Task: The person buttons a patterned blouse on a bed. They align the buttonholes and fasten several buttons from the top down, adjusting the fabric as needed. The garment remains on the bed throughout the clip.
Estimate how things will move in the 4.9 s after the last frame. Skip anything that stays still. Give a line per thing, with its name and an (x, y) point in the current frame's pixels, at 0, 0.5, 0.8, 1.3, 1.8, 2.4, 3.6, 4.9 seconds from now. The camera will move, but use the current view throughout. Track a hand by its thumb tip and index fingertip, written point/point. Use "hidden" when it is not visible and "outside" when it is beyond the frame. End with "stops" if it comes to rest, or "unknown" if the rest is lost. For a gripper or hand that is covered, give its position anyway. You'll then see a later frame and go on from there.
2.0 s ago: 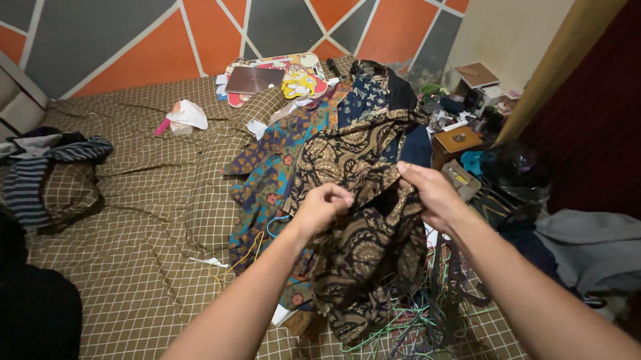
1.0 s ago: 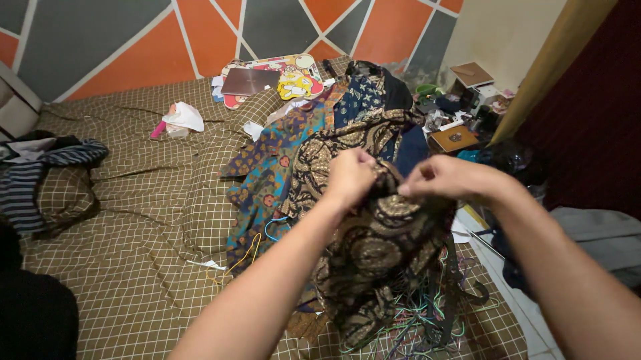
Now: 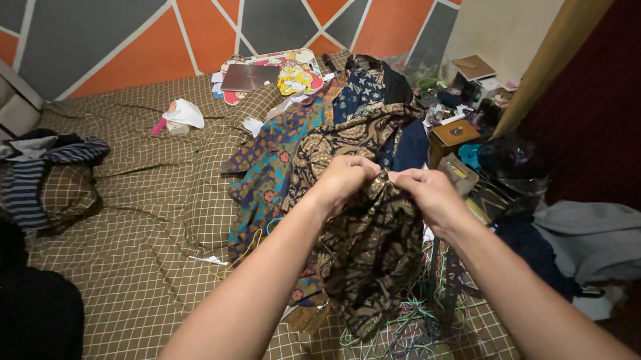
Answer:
left hand: (374, 172)/(377, 174) (376, 175)/(368, 179) (366, 183)/(355, 187) (365, 188)/(366, 192) (370, 188)/(370, 190) (366, 187)/(371, 187) (354, 198)/(359, 197) (347, 205)/(340, 205)
right hand: (392, 178)/(386, 182) (390, 179)/(382, 184) (383, 188)/(377, 191) (382, 190)/(376, 193) (384, 190)/(378, 193) (382, 189)/(379, 196) (365, 196)/(370, 189) (379, 215)/(384, 200)

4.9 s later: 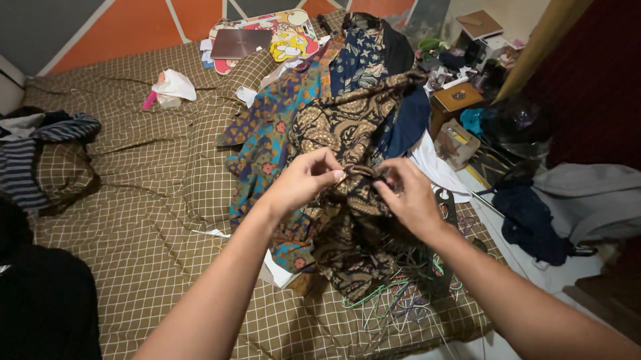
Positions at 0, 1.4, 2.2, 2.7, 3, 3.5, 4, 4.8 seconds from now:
brown and black batik blouse: (353, 192) (372, 201) (378, 195) (372, 197) (375, 197) (365, 194) (363, 187) (358, 185)
left hand: (344, 176)/(337, 177) (383, 170)/(387, 168) (346, 139)/(344, 144) (403, 120)/(401, 119) (401, 121)/(404, 121) (374, 154)/(376, 152) (367, 174)/(370, 177) (356, 161)/(355, 161)
right hand: (377, 185)/(383, 170) (397, 175)/(401, 170) (416, 171)/(414, 181) (422, 118)/(419, 126) (417, 118)/(417, 126) (386, 147)/(391, 137) (375, 179)/(379, 170) (365, 160)/(370, 150)

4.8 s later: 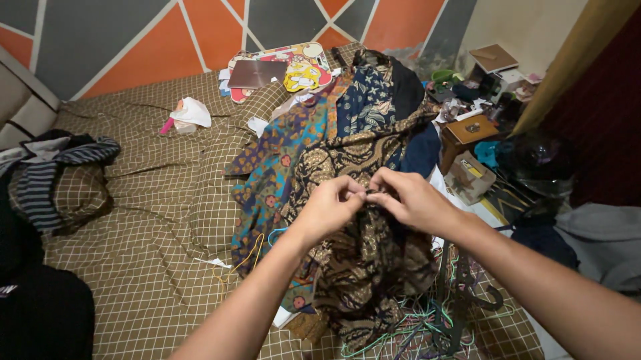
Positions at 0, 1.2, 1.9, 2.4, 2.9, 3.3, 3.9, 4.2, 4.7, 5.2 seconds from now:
brown and black batik blouse: (363, 222) (368, 227) (375, 235) (380, 238) (376, 230) (395, 233) (373, 241) (380, 247) (372, 236) (372, 235)
left hand: (362, 197)/(361, 196) (372, 248)/(373, 239) (366, 199)/(362, 199) (361, 175)/(366, 169) (396, 186)/(389, 206) (397, 199)/(403, 184) (375, 194)/(387, 193) (385, 218)/(388, 214) (404, 242)/(399, 239) (388, 229)/(391, 230)
right hand: (371, 198)/(376, 187) (415, 227)/(412, 246) (407, 232)/(427, 240) (420, 213)/(414, 203) (408, 233)/(398, 221) (441, 225)/(446, 220) (412, 234)/(433, 231) (420, 221)/(432, 227) (399, 224)/(400, 231) (400, 228)/(399, 227)

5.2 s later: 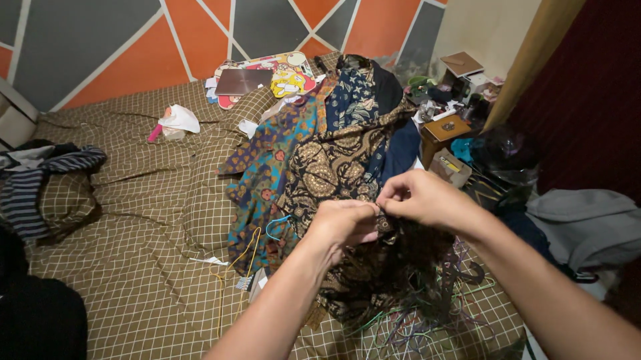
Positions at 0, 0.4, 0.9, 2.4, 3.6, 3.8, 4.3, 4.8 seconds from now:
brown and black batik blouse: (361, 215) (361, 216) (362, 215) (364, 217) (350, 214) (349, 216) (348, 217) (344, 214)
left hand: (375, 209)/(377, 210) (372, 204)/(375, 204) (368, 186)/(371, 190) (354, 150)/(340, 141) (351, 164)/(350, 158) (353, 176)/(353, 173) (351, 182)/(361, 172) (358, 189)/(364, 196)
right hand: (385, 206)/(384, 207) (379, 201)/(383, 202) (385, 185)/(388, 181) (392, 161)/(402, 176) (360, 167)/(364, 156) (361, 178)/(360, 166) (362, 175)/(363, 163) (367, 180)/(369, 178)

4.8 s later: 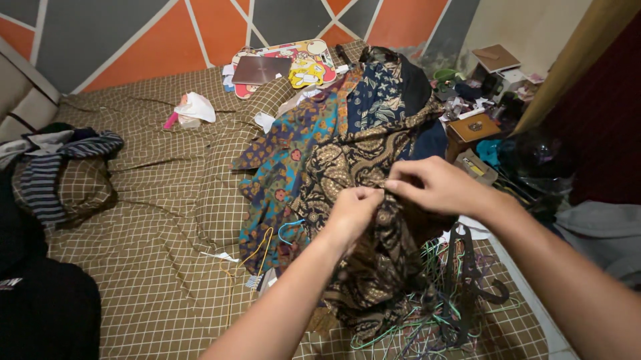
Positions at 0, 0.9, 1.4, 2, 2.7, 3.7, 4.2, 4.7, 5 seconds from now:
brown and black batik blouse: (366, 220) (376, 217) (365, 192) (361, 199) (371, 233) (374, 236) (375, 243) stops
left hand: (382, 193)/(387, 201) (383, 149)/(367, 129) (294, 114)/(297, 118) (410, 144)/(396, 123) (360, 160)/(364, 146) (368, 146)/(367, 156) (369, 151)/(375, 160) (378, 145)/(373, 150) (383, 152)/(376, 153)
right hand: (394, 186)/(396, 184) (395, 144)/(392, 135) (423, 135)/(423, 132) (418, 107)/(398, 99) (392, 150)/(398, 117) (402, 164)/(400, 153) (406, 175)/(395, 163) (398, 164)/(392, 159) (401, 159)/(404, 156)

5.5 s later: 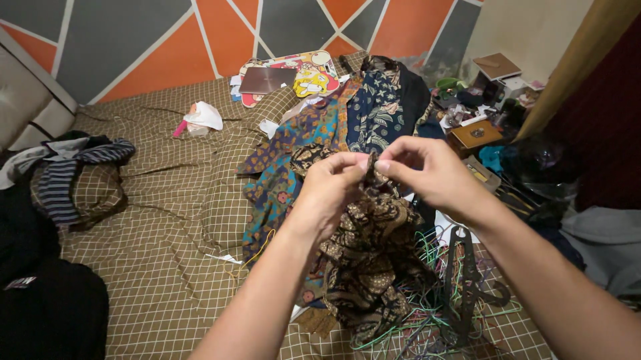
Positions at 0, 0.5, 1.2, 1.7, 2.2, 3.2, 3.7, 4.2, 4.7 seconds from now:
brown and black batik blouse: (369, 240) (369, 239) (371, 239) (365, 236) (360, 217) (361, 214) (369, 213) (358, 221) (360, 220)
left hand: (365, 162)/(369, 161) (362, 176)/(365, 177) (374, 180)/(376, 181) (357, 183)/(345, 172) (382, 283)/(380, 308) (350, 155)/(318, 143) (354, 149)/(359, 151) (355, 156)/(355, 161) (355, 144)/(348, 152)
right hand: (380, 167)/(382, 169) (374, 185)/(377, 172) (388, 184)/(387, 176) (421, 169)/(418, 172) (397, 296)/(392, 285) (383, 151)/(374, 138) (385, 147)/(380, 142) (362, 164)/(365, 150) (385, 154)/(398, 146)

